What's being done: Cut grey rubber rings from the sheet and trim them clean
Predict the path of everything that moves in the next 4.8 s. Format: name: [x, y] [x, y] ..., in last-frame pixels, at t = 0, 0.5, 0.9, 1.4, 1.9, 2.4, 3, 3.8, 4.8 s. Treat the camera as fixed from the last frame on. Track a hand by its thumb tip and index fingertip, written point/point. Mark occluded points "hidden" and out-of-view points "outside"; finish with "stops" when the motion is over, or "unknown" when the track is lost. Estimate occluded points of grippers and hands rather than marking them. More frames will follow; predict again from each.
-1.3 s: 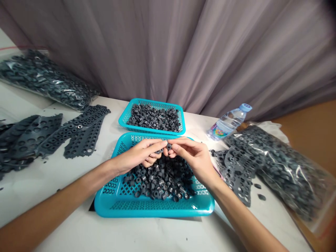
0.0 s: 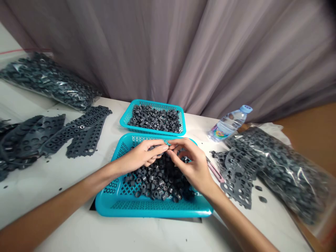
handful of grey rubber rings: [158, 153] [158, 154] [158, 155] [158, 155] [158, 155] [157, 155] [157, 155] [157, 155] [147, 144]
grey rubber ring: [169, 146] [170, 146] [169, 147] [169, 148] [169, 148] [170, 147] [170, 148] [170, 149] [158, 138]
left hand: [169, 147]/[168, 153] [169, 147]/[166, 153] [169, 146]/[164, 153] [168, 147]/[164, 153] [168, 146]/[163, 154] [169, 145]/[162, 153] [169, 145]/[163, 153] [170, 146]/[163, 154] [160, 136]/[155, 144]
right hand: [170, 152]/[168, 144] [169, 152]/[167, 143] [169, 151]/[168, 144] [168, 153]/[168, 145] [168, 152]/[168, 144] [168, 152]/[168, 144] [168, 153]/[166, 146] [167, 154]/[166, 147] [158, 143]/[156, 137]

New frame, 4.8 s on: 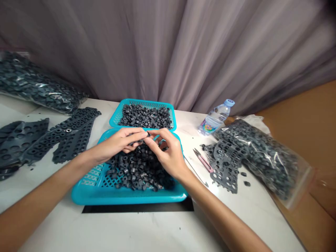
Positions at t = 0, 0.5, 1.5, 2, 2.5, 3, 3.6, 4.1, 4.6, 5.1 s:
pink-handled thread snips: [204, 161] [204, 161] [224, 164] [216, 172] [216, 171] [219, 177] [216, 178] [217, 171] [218, 172] [220, 172]
handful of grey rubber rings: [138, 142] [176, 191] [188, 167] [193, 175] [192, 171] [192, 172] [188, 168] [186, 164] [184, 164] [186, 170]
grey rubber ring: [148, 135] [196, 180] [201, 163] [207, 169] [206, 168] [206, 168] [203, 169] [202, 163] [202, 161] [204, 163]
left hand: [150, 133]/[146, 141] [197, 175]/[193, 196] [205, 160]/[200, 176] [213, 167]/[207, 183] [207, 170]/[205, 172] [210, 171]/[208, 178] [206, 168]/[201, 177] [206, 162]/[199, 172] [203, 161]/[200, 171] [202, 164]/[203, 173]
right hand: [148, 140]/[146, 135] [201, 141]/[200, 142] [219, 166]/[212, 159] [206, 172]/[202, 169] [207, 170]/[201, 166] [205, 173]/[203, 170] [203, 174]/[199, 170] [213, 174]/[211, 162] [214, 175]/[216, 164] [217, 176]/[225, 164]

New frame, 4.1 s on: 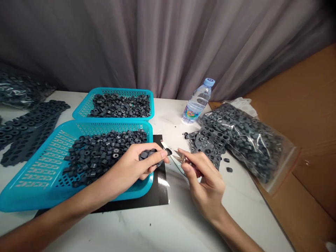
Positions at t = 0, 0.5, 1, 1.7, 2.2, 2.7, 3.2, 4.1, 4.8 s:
pink-handled thread snips: [184, 160] [182, 161] [183, 161] [187, 165] [193, 164] [195, 165] [194, 166] [187, 157] [184, 161]
handful of grey rubber rings: [149, 155] [147, 156] [148, 162] [156, 167] [157, 167] [159, 169] [159, 169] [154, 164] [153, 164]
grey rubber ring: [169, 152] [168, 150] [170, 152] [175, 163] [178, 160] [177, 162] [175, 163] [173, 160] [173, 160]
left hand: [171, 151]/[166, 163] [168, 150]/[166, 161] [167, 153]/[169, 163] [174, 165]/[175, 175] [173, 163]/[174, 164] [175, 166]/[176, 167] [175, 166]/[176, 167] [172, 161]/[170, 163] [171, 160]/[171, 164]
right hand: [182, 164]/[179, 151] [185, 164]/[181, 152] [187, 165]/[187, 151] [177, 163]/[172, 160] [180, 160]/[177, 159] [179, 162]/[180, 164] [178, 163]/[181, 168] [190, 159]/[179, 151] [187, 164]/[181, 151]

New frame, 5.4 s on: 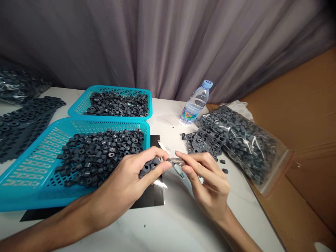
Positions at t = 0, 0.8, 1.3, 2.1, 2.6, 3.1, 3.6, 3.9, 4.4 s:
pink-handled thread snips: [180, 162] [181, 162] [180, 163] [185, 159] [181, 151] [180, 150] [150, 156] [150, 156] hidden
handful of grey rubber rings: [150, 166] [150, 167] [150, 167] [150, 165] [104, 155] [105, 146] [101, 132] [88, 122] [85, 127]
left hand: [170, 162]/[170, 165] [170, 165]/[170, 166] [171, 164]/[169, 168] [169, 164]/[168, 169] [119, 162]/[116, 170] [122, 155]/[119, 163] [121, 125]/[119, 136] [110, 110]/[104, 127] [110, 119]/[104, 130]
right hand: [184, 166]/[179, 152] [185, 165]/[179, 154] [185, 167]/[178, 152] [187, 160]/[181, 148] [180, 151]/[178, 146] [179, 151]/[180, 146] [125, 145]/[132, 134] [76, 125]/[101, 124] [111, 128]/[117, 132]

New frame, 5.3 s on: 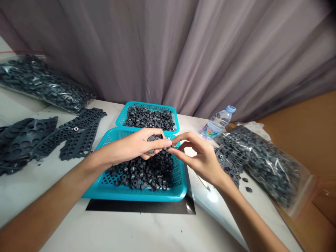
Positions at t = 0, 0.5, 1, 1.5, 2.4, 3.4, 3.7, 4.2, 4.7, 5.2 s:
left hand: [175, 146]/[164, 148] [170, 146]/[164, 149] [174, 146]/[168, 150] stops
right hand: [171, 151]/[172, 145] [171, 152]/[169, 145] [170, 153]/[168, 147] [174, 151]/[171, 150] [175, 150]/[173, 149] [176, 151]/[174, 148] [176, 151]/[174, 148] [176, 151]/[176, 148] [177, 151]/[175, 144] [177, 152]/[176, 151]

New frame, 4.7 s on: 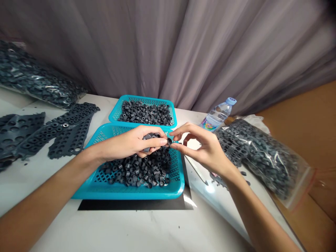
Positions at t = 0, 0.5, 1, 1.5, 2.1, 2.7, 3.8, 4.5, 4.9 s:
grey rubber ring: hidden hidden hidden hidden hidden hidden hidden [164, 165] [164, 172]
left hand: [170, 143]/[166, 147] [169, 144]/[163, 148] [169, 140]/[166, 145] [169, 138]/[164, 142] [170, 138]/[164, 143] [168, 140]/[163, 144] [166, 142]/[159, 145] [165, 140]/[157, 144] [167, 142]/[160, 145]
right hand: [173, 146]/[170, 139] [173, 148]/[171, 147] [174, 140]/[174, 140] [173, 139]/[173, 140] [171, 138]/[170, 140] [173, 137]/[171, 135] [167, 145]/[167, 146] [167, 165]/[166, 164] [163, 168]/[165, 174]

